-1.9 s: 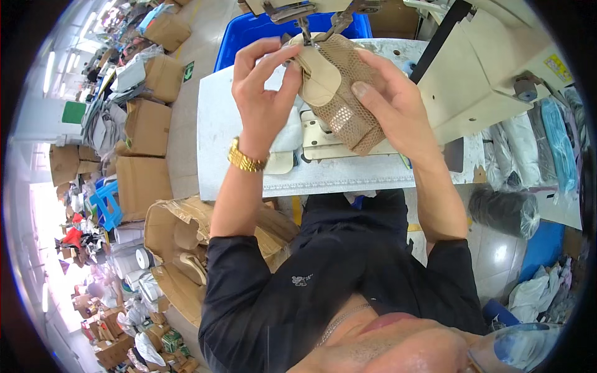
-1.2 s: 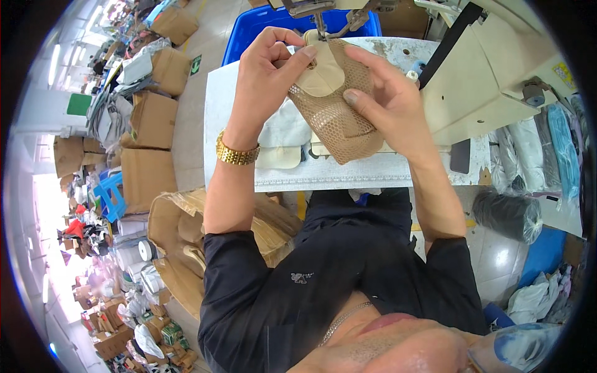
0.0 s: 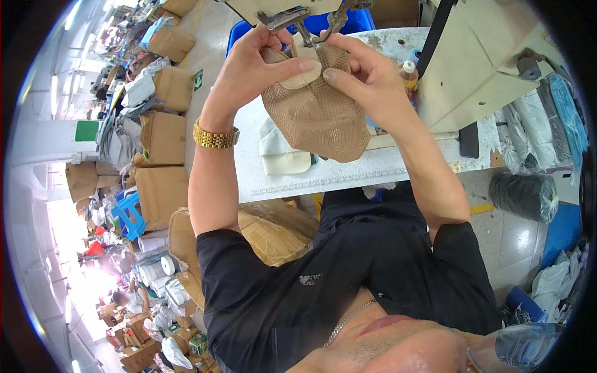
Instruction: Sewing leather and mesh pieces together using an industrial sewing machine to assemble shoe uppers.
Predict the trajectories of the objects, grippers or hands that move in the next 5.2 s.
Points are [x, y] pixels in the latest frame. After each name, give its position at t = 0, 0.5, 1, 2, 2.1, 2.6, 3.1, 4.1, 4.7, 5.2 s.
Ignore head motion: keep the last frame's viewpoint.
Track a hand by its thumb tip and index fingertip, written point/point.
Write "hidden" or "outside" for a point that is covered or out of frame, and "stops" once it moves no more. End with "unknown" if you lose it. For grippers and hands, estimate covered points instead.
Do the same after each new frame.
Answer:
tan mesh piece with beige leather trim: [315, 101] [310, 98] [308, 96] [320, 86] [324, 86] [314, 81] [320, 76] [320, 71] [318, 69] [322, 66]
left hand: [309, 66]/[289, 44] [305, 62]/[290, 35] [301, 60]/[294, 30] [300, 56]/[290, 47] [299, 54]/[290, 45] [298, 57]/[291, 50] [300, 55]/[287, 51] [298, 50]/[279, 47] [297, 46]/[276, 48] [297, 47]/[279, 54]
right hand: [328, 76]/[323, 41] [321, 73]/[318, 38] [321, 74]/[318, 39] [344, 45]/[339, 30] [360, 48]/[354, 28] [324, 69]/[330, 54] [328, 62]/[334, 49] [330, 56]/[335, 49] [327, 62]/[333, 49] [330, 52]/[332, 44]

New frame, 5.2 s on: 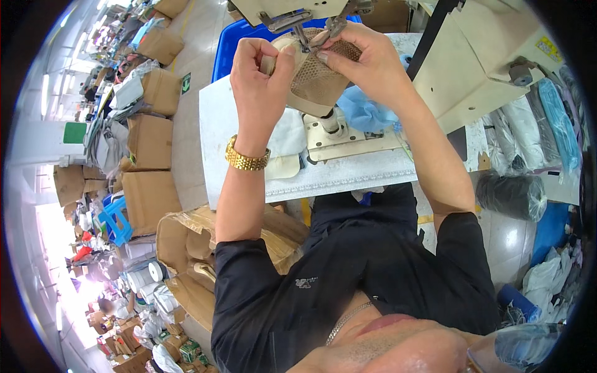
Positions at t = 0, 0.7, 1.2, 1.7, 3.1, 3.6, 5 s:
tan mesh piece with beige leather trim: [315, 71] [305, 63] [310, 59] [311, 51] [299, 100] [310, 101] [322, 100]
left hand: [291, 51]/[272, 58] [270, 41]/[260, 47] [303, 25]/[303, 27] [289, 15]/[284, 21] [293, 59]/[290, 40] [300, 67]/[293, 43] [325, 82]/[297, 46]
right hand: [323, 57]/[325, 49] [380, 55]/[374, 40] [370, 74]/[352, 34] unknown

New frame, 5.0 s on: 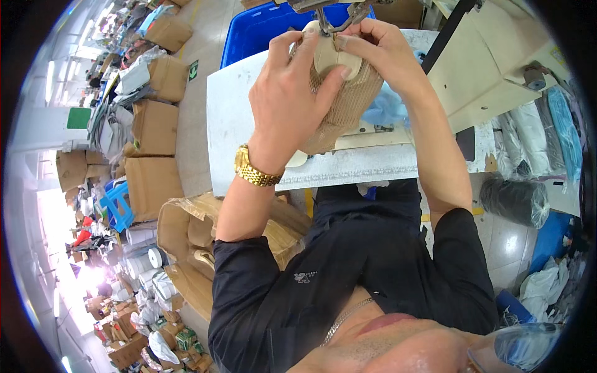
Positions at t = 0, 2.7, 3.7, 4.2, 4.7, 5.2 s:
tan mesh piece with beige leather trim: [338, 91] [309, 90] [324, 64] stops
left hand: [343, 73]/[316, 36] [319, 57]/[310, 28] [322, 73]/[328, 54] [322, 59]/[317, 45] [324, 52]/[318, 43] [319, 46]/[310, 37]

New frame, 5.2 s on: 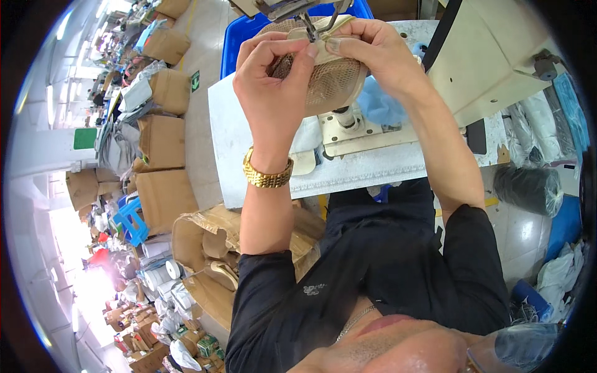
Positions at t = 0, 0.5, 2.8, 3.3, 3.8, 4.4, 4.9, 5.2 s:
tan mesh piece with beige leather trim: [319, 67] [318, 66] [322, 58] [323, 58] [323, 56] [321, 51] [319, 53] [314, 57]
left hand: [311, 51]/[300, 43] [309, 47]/[300, 38] [318, 56]/[311, 46] [306, 34]/[305, 34] [312, 49]/[308, 38] [312, 52]/[304, 36] [307, 46]/[300, 33] [308, 45]/[301, 35]
right hand: [332, 44]/[329, 43] [332, 44]/[328, 43] [350, 74]/[345, 67] [329, 43]/[329, 72] [324, 69]/[325, 72] [323, 72]/[325, 75] [316, 57]/[321, 68] [314, 56]/[322, 70]

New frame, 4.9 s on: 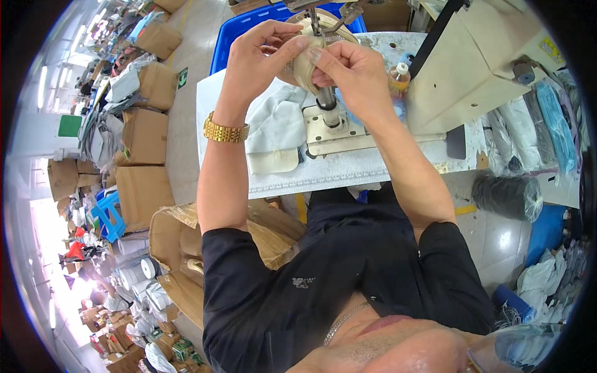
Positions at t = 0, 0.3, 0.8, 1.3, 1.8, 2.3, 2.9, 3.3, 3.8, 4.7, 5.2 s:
tan mesh piece with beige leather trim: [313, 50] [309, 54] [294, 81] [295, 97] [298, 103] [306, 94] [302, 80] [295, 88] [291, 90] [281, 93] [288, 94]
left hand: [303, 43]/[297, 31] [305, 42]/[298, 33] [306, 38]/[292, 40] [305, 60]/[309, 43] [305, 54]/[305, 36] [309, 67]/[307, 39] [312, 80]/[310, 49] [311, 67]/[305, 36] [311, 57]/[301, 28] [306, 48]/[304, 28] [302, 40]/[305, 27]
right hand: [312, 53]/[314, 64] [309, 52]/[315, 66] [314, 52]/[319, 65] [311, 95]/[310, 65] [318, 82]/[312, 61] [318, 76]/[313, 60] [326, 77]/[315, 67] [326, 65]/[314, 59] [324, 60]/[315, 58] [314, 57]/[312, 63] [313, 64]/[316, 64]

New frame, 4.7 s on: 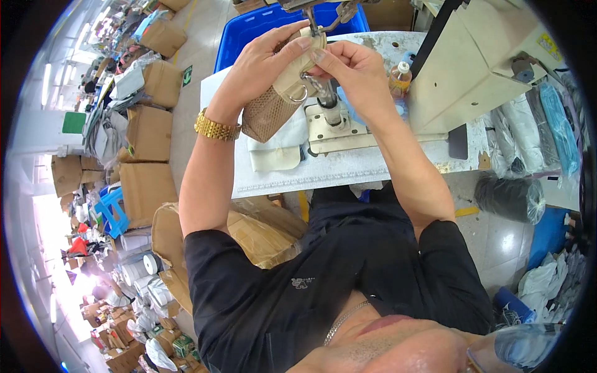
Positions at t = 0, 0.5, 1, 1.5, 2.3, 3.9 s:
tan mesh piece with beige leather trim: [283, 90] [290, 91] [298, 95] [318, 101] [330, 92] [309, 94]
left hand: [307, 46]/[305, 26] [303, 38]/[306, 25] [305, 36]/[307, 25] [330, 61]/[302, 24] [356, 69]/[295, 21] [339, 58]/[313, 42]
right hand: [315, 55]/[313, 61] [313, 61]/[317, 62] [328, 70]/[325, 73] [343, 54]/[335, 59] [342, 27]/[333, 37] unknown

